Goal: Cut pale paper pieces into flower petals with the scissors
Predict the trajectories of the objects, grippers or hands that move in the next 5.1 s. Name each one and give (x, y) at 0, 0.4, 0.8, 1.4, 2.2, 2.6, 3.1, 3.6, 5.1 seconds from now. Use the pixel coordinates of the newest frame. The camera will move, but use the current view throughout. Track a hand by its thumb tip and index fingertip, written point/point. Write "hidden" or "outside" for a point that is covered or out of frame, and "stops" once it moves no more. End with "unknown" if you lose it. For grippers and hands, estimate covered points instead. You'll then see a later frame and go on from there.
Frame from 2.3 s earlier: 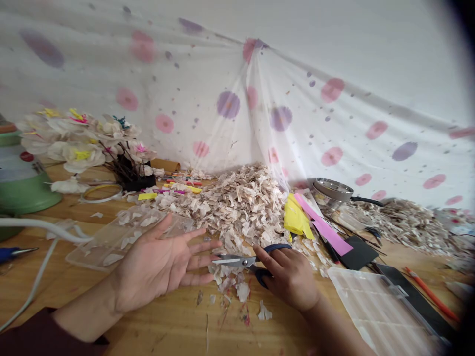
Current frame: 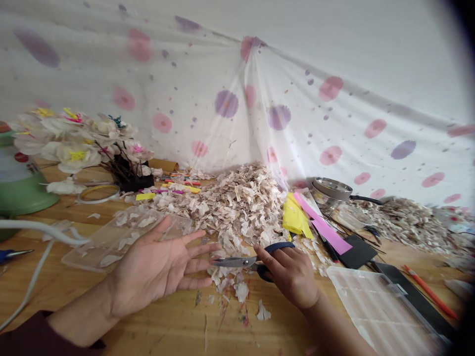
scissors with dark blue handles: (252, 262) (252, 262) (252, 263) (249, 273) (246, 281) stops
left hand: (178, 218)/(208, 231) (178, 218)/(208, 231) (179, 218)/(208, 231) (177, 217)/(204, 227) (178, 218)/(197, 216) (176, 217)/(196, 216) (180, 223)/(194, 216) (182, 233)/(184, 213) (190, 236)/(178, 211)
right hand: (264, 259)/(255, 247) (264, 260)/(255, 248) (264, 260)/(255, 248) (261, 267)/(252, 255) (256, 276)/(247, 263) (255, 277)/(247, 262) (255, 280)/(247, 263) (255, 278)/(247, 264) (257, 276)/(248, 263)

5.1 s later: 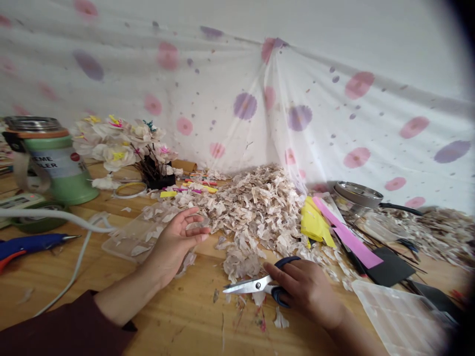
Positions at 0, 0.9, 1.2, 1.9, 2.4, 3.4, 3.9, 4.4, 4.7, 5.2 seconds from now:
scissors with dark blue handles: (264, 284) (264, 284) (264, 284) (271, 274) (262, 276) (258, 272) stops
left hand: (210, 234)/(198, 210) (206, 225)/(198, 206) (205, 228)/(198, 210) (216, 240)/(205, 208) (221, 261)/(218, 218) (218, 259)/(215, 214) (221, 260)/(217, 215) (220, 262)/(215, 215) (222, 264)/(213, 214) (225, 266)/(213, 213)
right hand: (275, 281)/(265, 267) (274, 281)/(264, 267) (274, 283)/(264, 267) (282, 274)/(270, 257) (274, 284)/(263, 261) (274, 280)/(261, 259) (273, 278)/(264, 258) (272, 273)/(265, 259) (274, 270)/(266, 258) (275, 270)/(265, 259)

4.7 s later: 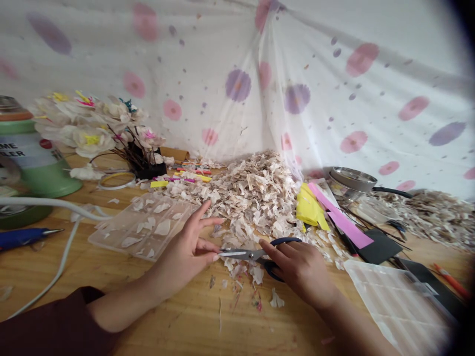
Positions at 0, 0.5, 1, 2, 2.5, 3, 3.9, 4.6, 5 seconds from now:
scissors with dark blue handles: (258, 255) (257, 257) (257, 256) (271, 238) stops
left hand: (217, 251)/(206, 202) (220, 253)/(207, 201) (220, 252)/(206, 201) (203, 228)/(196, 204) (202, 228)/(195, 203) (201, 228)/(190, 201) (183, 205)/(202, 200) stops
right hand: (270, 254)/(262, 244) (271, 255)/(261, 245) (270, 256)/(261, 245) (280, 249)/(274, 238) (282, 248)/(276, 240) (282, 249)/(277, 241) (282, 249)/(276, 235) (282, 250)/(276, 241) (282, 251)/(277, 243)

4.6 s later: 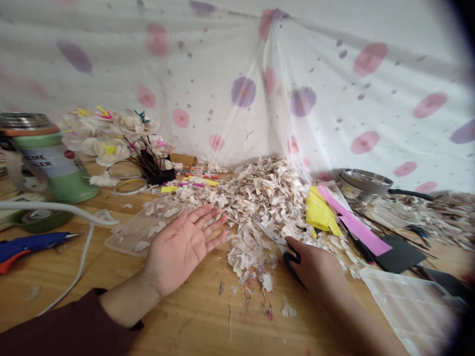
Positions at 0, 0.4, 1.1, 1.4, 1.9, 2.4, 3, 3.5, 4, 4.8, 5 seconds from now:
left hand: (191, 207)/(212, 203) (193, 209)/(213, 205) (194, 212)/(214, 206) (194, 213)/(214, 206) (205, 220)/(210, 206) (213, 225)/(201, 202) (213, 224)/(200, 202) (212, 224)/(200, 202) (213, 228)/(202, 204) (194, 214)/(203, 200) (195, 214)/(203, 201)

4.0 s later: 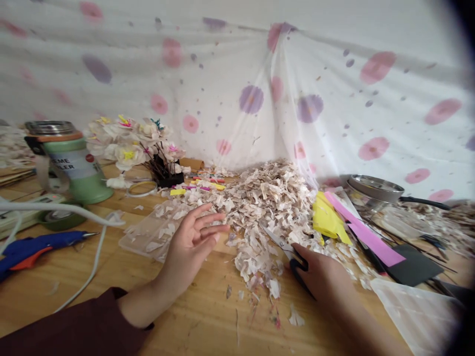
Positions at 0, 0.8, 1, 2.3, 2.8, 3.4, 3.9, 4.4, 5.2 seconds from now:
scissors with dark blue handles: (289, 249) (289, 250) (289, 250) (288, 249) (288, 249) (290, 250) (304, 259) (306, 258) (311, 258)
left hand: (221, 232)/(211, 208) (203, 218)/(212, 204) (204, 218)/(212, 205) (205, 219)/(215, 207) (205, 219)/(215, 207) (227, 239)/(221, 213) (221, 241)/(235, 229) (223, 241)/(238, 229) (239, 327)/(248, 254)
right hand: (298, 264)/(291, 247) (298, 264)/(290, 248) (298, 265)/(290, 249) (297, 262)/(290, 254) (297, 263)/(290, 253) (297, 263)/(291, 251) (312, 275)/(304, 247) (320, 264)/(312, 266) (266, 285)/(258, 285)

